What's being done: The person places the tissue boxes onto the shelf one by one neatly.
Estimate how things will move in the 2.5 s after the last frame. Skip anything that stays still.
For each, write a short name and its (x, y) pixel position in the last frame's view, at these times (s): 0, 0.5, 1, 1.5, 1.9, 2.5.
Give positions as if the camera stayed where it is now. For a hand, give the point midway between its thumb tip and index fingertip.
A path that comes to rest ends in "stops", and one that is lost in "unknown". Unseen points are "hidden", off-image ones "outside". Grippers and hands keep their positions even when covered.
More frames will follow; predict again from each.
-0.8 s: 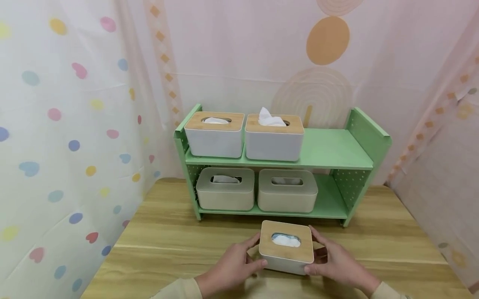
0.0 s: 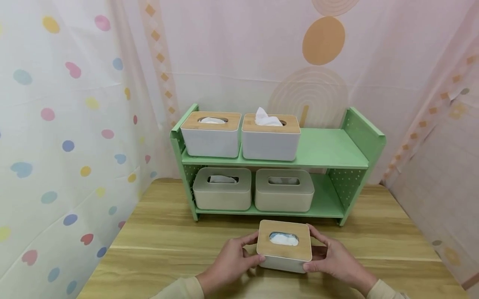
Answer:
white tissue box with wooden lid: (284, 246) (304, 227) (343, 171) (340, 153) (337, 146) (332, 136)
left hand: (253, 242) (269, 223) (298, 174) (301, 152) stops
right hand: (293, 242) (316, 224) (358, 173) (354, 152) (354, 149) (344, 148)

